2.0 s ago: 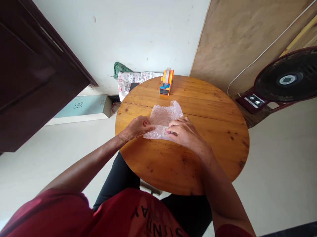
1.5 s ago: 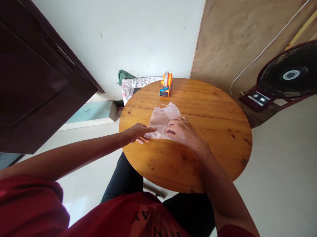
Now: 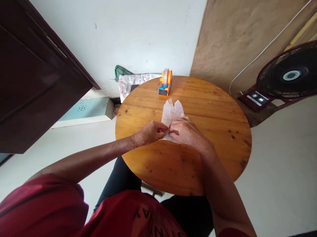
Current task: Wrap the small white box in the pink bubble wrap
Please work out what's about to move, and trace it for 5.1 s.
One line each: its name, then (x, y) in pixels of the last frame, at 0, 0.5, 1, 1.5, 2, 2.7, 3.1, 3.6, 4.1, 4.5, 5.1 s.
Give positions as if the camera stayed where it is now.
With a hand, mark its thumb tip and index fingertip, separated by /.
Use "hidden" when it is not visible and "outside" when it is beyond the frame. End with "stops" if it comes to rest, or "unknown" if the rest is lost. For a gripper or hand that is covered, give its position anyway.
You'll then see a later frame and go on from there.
pink bubble wrap sheet: (172, 120) (174, 120) (175, 121) (174, 121) (173, 122) (168, 120) (165, 120) (169, 121) stops
left hand: (163, 135)/(166, 138) (167, 134)/(169, 133) (168, 132)/(171, 131) (168, 132)/(170, 132) (168, 133)/(170, 133) (167, 134)/(169, 132) (167, 132)/(165, 125) (168, 132)/(167, 131) stops
right hand: (172, 131)/(170, 136) (179, 124)/(179, 127) (180, 132)/(183, 128) (175, 133)/(177, 134) (175, 131)/(180, 132) (173, 126)/(178, 116) (170, 136)/(172, 116) (177, 130)/(178, 123) (176, 120)/(176, 125) (172, 119)/(171, 126) (173, 134)/(170, 124)

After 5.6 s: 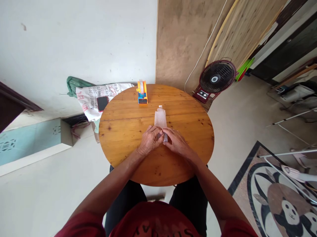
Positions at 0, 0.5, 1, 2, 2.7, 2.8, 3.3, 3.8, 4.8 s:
small white box with red logo: hidden hidden hidden (161, 133) (161, 129) (162, 127) (162, 125) stops
left hand: (162, 135)/(162, 135) (162, 134)/(162, 134) (163, 133)/(162, 132) (163, 126)/(156, 130) (158, 121)/(160, 127) (158, 119)/(159, 126) (161, 121)/(160, 125) (161, 118)/(156, 125) (159, 120)/(157, 123)
right hand: (165, 142)/(161, 131) (165, 139)/(160, 132) (167, 138)/(161, 129) (161, 139)/(161, 130) (162, 136)/(162, 130) (162, 134)/(162, 130) (161, 126)/(162, 123) (163, 122)/(166, 120) (164, 121)/(163, 119)

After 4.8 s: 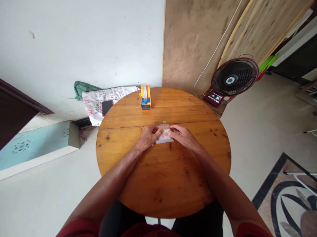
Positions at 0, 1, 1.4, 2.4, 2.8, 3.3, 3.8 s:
left hand: (162, 130)/(160, 134) (164, 132)/(161, 134) (164, 132)/(160, 123) (168, 139)/(165, 121) (169, 139)/(166, 122) (169, 140)/(167, 123) (168, 138)/(167, 125)
right hand: (168, 132)/(167, 129) (168, 128)/(170, 130) (170, 129)/(170, 131) (169, 139)/(164, 125) (172, 133)/(168, 129) (171, 131)/(168, 130) (171, 131)/(169, 135)

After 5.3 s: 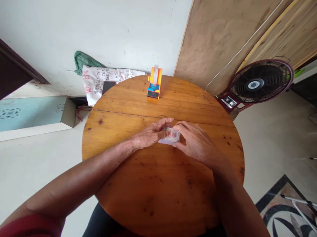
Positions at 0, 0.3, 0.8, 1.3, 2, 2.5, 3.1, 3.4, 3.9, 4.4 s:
left hand: (174, 134)/(175, 121) (174, 133)/(175, 122) (171, 142)/(175, 117) (169, 140)/(175, 116) (171, 142)/(174, 114) (169, 141)/(175, 116) (169, 141)/(174, 114) (168, 143)/(174, 115) stops
right hand: (176, 140)/(174, 135) (174, 138)/(170, 137) (177, 145)/(173, 124) (179, 140)/(175, 125) (179, 141)/(175, 124) (178, 142)/(173, 127) (175, 129)/(173, 123) (180, 131)/(175, 124) (175, 142)/(171, 124) (187, 121)/(183, 122)

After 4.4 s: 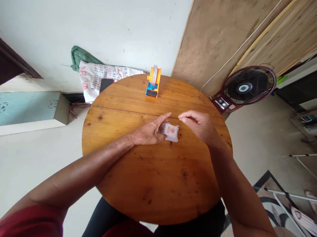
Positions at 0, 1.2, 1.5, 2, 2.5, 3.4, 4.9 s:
pink bubble wrap sheet: (169, 132) (172, 134) (171, 133) (171, 134) (171, 133) (172, 134) (178, 138)
left hand: (164, 138)/(170, 113) (168, 144)/(175, 117) (168, 141)/(175, 116) (168, 141)/(175, 116) (168, 141)/(175, 116) (172, 139)/(171, 118) (175, 154)/(182, 129)
right hand: (183, 119)/(180, 120) (187, 127)/(184, 125) (181, 135)/(180, 134) (177, 135)/(175, 135) (179, 132)/(176, 133) (181, 129)/(178, 130) (198, 115)/(196, 118)

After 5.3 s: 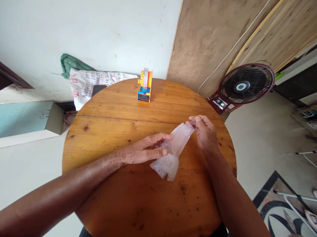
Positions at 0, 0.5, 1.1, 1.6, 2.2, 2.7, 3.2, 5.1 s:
pink bubble wrap sheet: (172, 151) (166, 153) (169, 156) (170, 141) (169, 135) (168, 134) (166, 129) (160, 142)
small white box with red logo: hidden hidden hidden hidden (163, 151) (160, 148) (165, 142) (165, 142)
left hand: (168, 152)/(174, 140) (169, 151)/(172, 148) (168, 158)/(179, 134) (163, 137)/(165, 119) (160, 132)/(157, 126) (161, 138)/(159, 121) (145, 125)/(146, 114) unknown
right hand: (197, 117)/(195, 121) (197, 116)/(192, 119) (172, 135)/(171, 131) (184, 123)/(184, 128) (179, 126)/(179, 130) (181, 123)/(180, 130) (186, 125)/(188, 128) (186, 127)/(188, 120)

